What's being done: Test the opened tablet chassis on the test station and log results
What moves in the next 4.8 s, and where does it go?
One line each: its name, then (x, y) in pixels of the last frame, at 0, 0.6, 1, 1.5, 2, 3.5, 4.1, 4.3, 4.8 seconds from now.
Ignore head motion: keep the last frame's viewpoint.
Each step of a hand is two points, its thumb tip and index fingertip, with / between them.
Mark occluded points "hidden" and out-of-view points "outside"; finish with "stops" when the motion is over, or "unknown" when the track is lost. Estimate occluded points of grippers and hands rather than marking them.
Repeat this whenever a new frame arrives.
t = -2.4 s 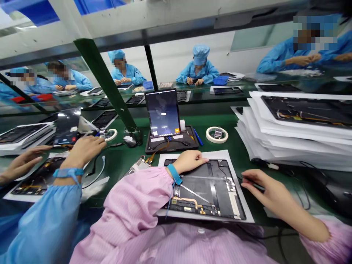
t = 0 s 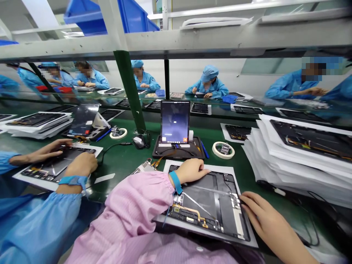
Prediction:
black test cable with plug: hidden hidden hidden (237, 174) (236, 170) (256, 192) stops
left hand: (210, 172)/(202, 172) (210, 171)/(201, 173) (206, 165)/(200, 166) (179, 147)/(170, 137) (179, 149)/(172, 140) (176, 147)/(169, 139) (177, 145)/(171, 137) (176, 142)/(172, 132) (173, 137)/(171, 126)
right hand: (244, 206)/(238, 197) (239, 194)/(236, 180) (249, 190)/(241, 178) (242, 183)/(242, 174) (233, 169)/(237, 160) (246, 160)/(245, 156) (244, 160)/(243, 153) (241, 162)/(240, 157) (241, 162)/(241, 161)

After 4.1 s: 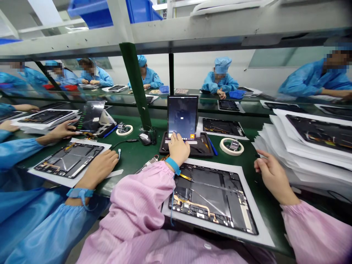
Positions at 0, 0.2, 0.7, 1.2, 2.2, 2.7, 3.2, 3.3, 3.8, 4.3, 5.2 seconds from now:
small black USB dongle: hidden hidden hidden hidden hidden hidden hidden (259, 157) (259, 200) (255, 197) (249, 202)
left hand: (185, 142)/(178, 134) (184, 139)/(179, 129) (181, 134)/(178, 122) (181, 134)/(178, 123) (182, 132)/(178, 121) (185, 133)/(182, 123) (195, 144)/(192, 135) (203, 151)/(201, 146) (221, 173)/(210, 171) (223, 171)/(210, 173) (223, 171)/(209, 173)
right hand: (258, 158)/(255, 151) (254, 160)/(252, 155) (254, 160)/(253, 159) (253, 161)/(253, 159) unknown

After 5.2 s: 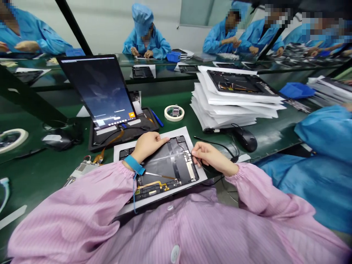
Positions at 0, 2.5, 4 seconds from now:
right hand: (190, 152)/(195, 153) (232, 137)/(230, 129) (194, 149)/(192, 147)

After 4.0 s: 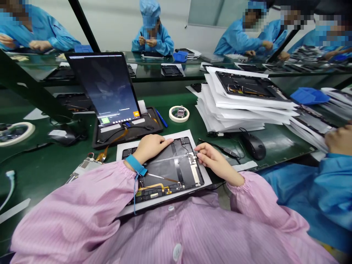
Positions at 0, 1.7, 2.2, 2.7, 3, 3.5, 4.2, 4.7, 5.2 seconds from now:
blue pen: (162, 119) (162, 119) (162, 119) (162, 119) (162, 119) (162, 119) (187, 122) (206, 138) (206, 142)
small black USB dongle: (196, 153) (198, 155) (198, 155) (198, 155) (194, 152) (169, 114) hidden hidden hidden
left hand: (173, 139)/(163, 149) (175, 137)/(165, 146) (175, 137)/(164, 147) (174, 137)/(164, 147) (175, 138)/(164, 147) (129, 113)/(130, 112) (109, 120)/(104, 120) (145, 165)/(137, 166) (139, 164)/(140, 166)

